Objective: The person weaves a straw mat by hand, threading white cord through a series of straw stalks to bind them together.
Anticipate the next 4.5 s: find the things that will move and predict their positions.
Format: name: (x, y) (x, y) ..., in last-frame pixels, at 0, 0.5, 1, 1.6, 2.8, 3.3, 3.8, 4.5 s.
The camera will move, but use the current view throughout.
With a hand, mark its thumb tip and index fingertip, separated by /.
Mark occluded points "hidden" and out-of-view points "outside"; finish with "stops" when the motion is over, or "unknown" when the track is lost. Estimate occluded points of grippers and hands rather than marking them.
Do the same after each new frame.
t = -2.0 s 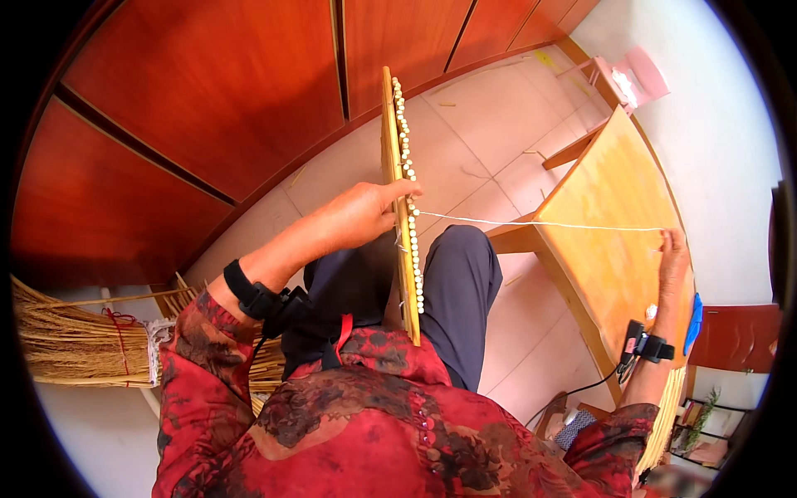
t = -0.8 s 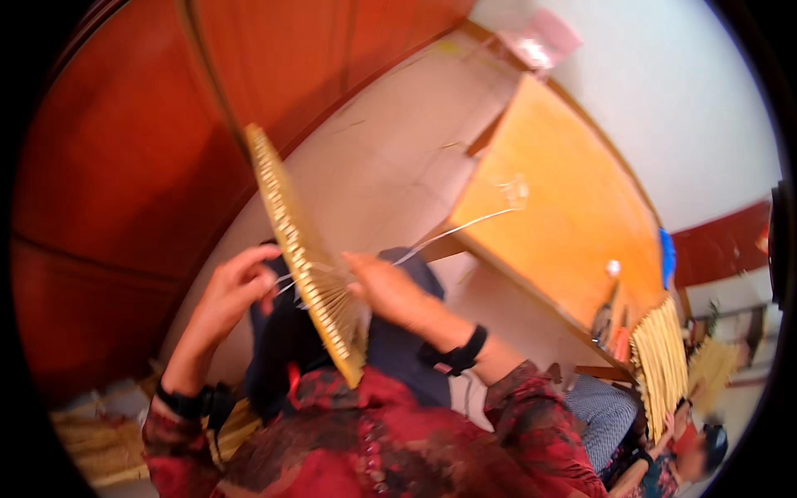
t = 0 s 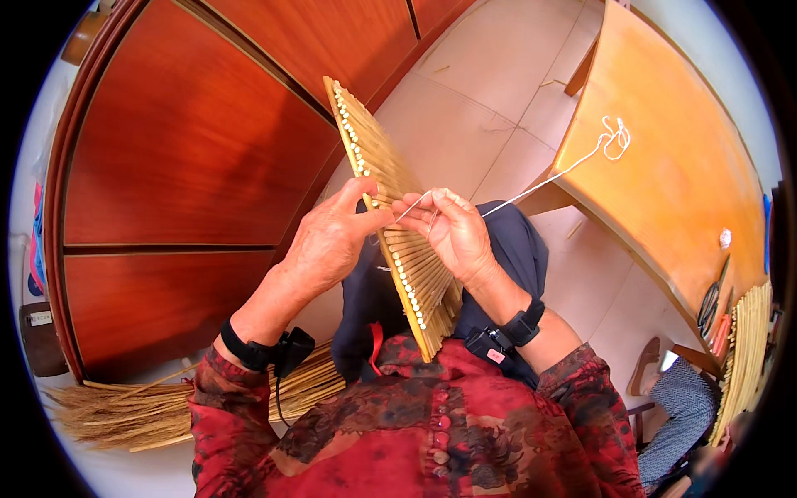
woven straw mat: (396, 222) (398, 218) (405, 216) (409, 210) (418, 220) stops
white cord: (548, 181) (557, 183) (557, 180) (547, 190) (589, 290) (551, 299) (535, 324) (521, 318)
metal sewing needle: hidden hidden hidden hidden hidden hidden (533, 352) (513, 324)
left hand: (359, 226)/(390, 216) (351, 251)/(373, 240) (374, 251)/(384, 244) (372, 257)/(385, 245) (246, 159)/(261, 144) (236, 164)/(249, 153) (497, 371)/(509, 357) (493, 337)/(490, 339)
right hand: (440, 188)/(425, 198) (476, 164)/(463, 186) (484, 175)/(473, 202) (526, 252)/(517, 266) (706, 359)/(701, 361) (672, 356)/(668, 361) (622, 375)/(625, 374) (550, 326)/(553, 321)

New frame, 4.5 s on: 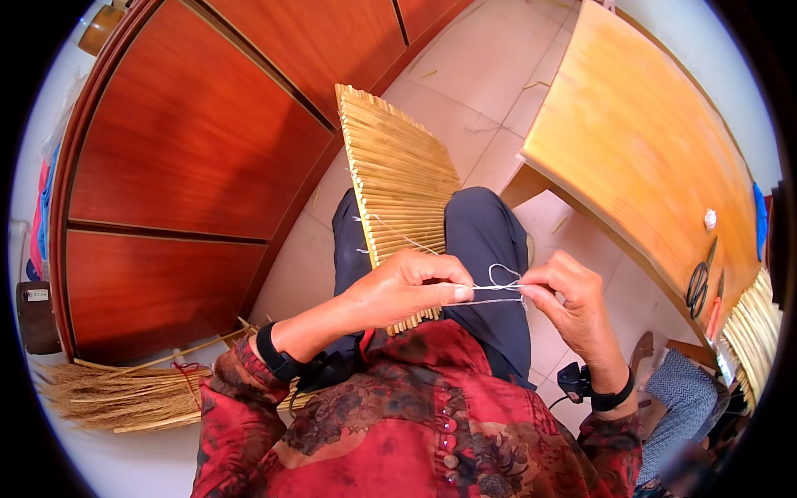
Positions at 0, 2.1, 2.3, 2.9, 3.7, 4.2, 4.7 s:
woven straw mat: (398, 193) (395, 196) (393, 192) (394, 191) (393, 186) (403, 182) (422, 178)
white cord: (496, 281) (463, 298) (459, 293) (453, 287) (451, 279) (441, 266) (445, 266)
metal sewing needle: (488, 288) (387, 233) (380, 226) (377, 228) (393, 221) (404, 216) (425, 213)
left hand: (467, 298)/(466, 303) (367, 220)/(366, 233) (367, 221)/(370, 228) (364, 222)/(370, 221) (371, 224)/(372, 221) (405, 235)/(395, 216) (420, 239)/(410, 221)
right hand: (527, 291)/(529, 285) (403, 235)/(399, 229) (398, 230)/(388, 220) (398, 233)/(384, 222) (403, 225)/(397, 223) (421, 215)/(411, 211) (444, 219)/(436, 213)

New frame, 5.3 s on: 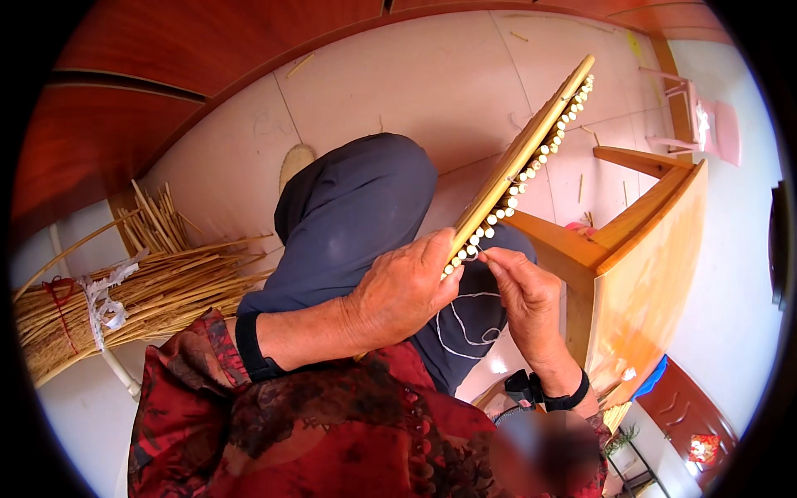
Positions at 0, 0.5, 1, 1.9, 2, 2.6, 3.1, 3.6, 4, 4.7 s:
left hand: (454, 273)/(449, 243) (457, 274)/(449, 244) (448, 270)/(451, 235) (446, 270)/(453, 239) (446, 270)/(453, 240) (444, 272)/(453, 243) (455, 273)/(446, 252) (457, 274)/(448, 253) (456, 273)/(448, 253) (478, 236)/(436, 236)

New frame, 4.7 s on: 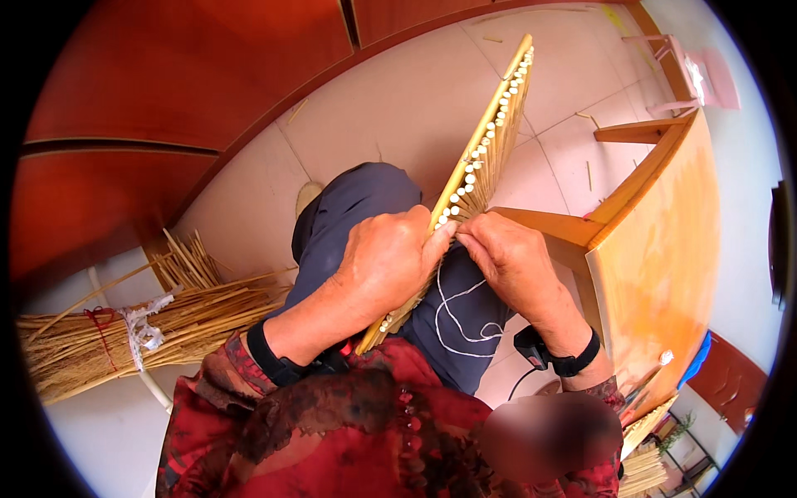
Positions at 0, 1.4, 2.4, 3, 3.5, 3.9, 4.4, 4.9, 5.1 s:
woven straw mat: (468, 184) (475, 199) (444, 241) (436, 218) (431, 202) (437, 202) (428, 203) stops
white cord: (461, 319) (466, 328) (481, 372) (470, 350) (410, 256) (418, 255) (409, 252) (419, 257) (409, 254)
metal sewing needle: hidden hidden (502, 348) (445, 278) (407, 244) (420, 241) (408, 239) (413, 243) (406, 246)
left hand: (451, 233)/(413, 240) (453, 235)/(420, 244) (455, 237)/(411, 228) (414, 240)/(375, 246) (382, 235)/(363, 239) (379, 235)/(373, 231) (379, 236)/(369, 229) (381, 233)/(373, 225) (382, 235)/(375, 226)
right hand: (468, 239)/(474, 236) (471, 244)/(483, 247) (522, 364)/(508, 351) (469, 291)/(456, 284) (425, 261)/(425, 250) (438, 267)/(440, 252) (427, 269)/(428, 253) (440, 273)/(438, 258) (431, 273)/(431, 254)

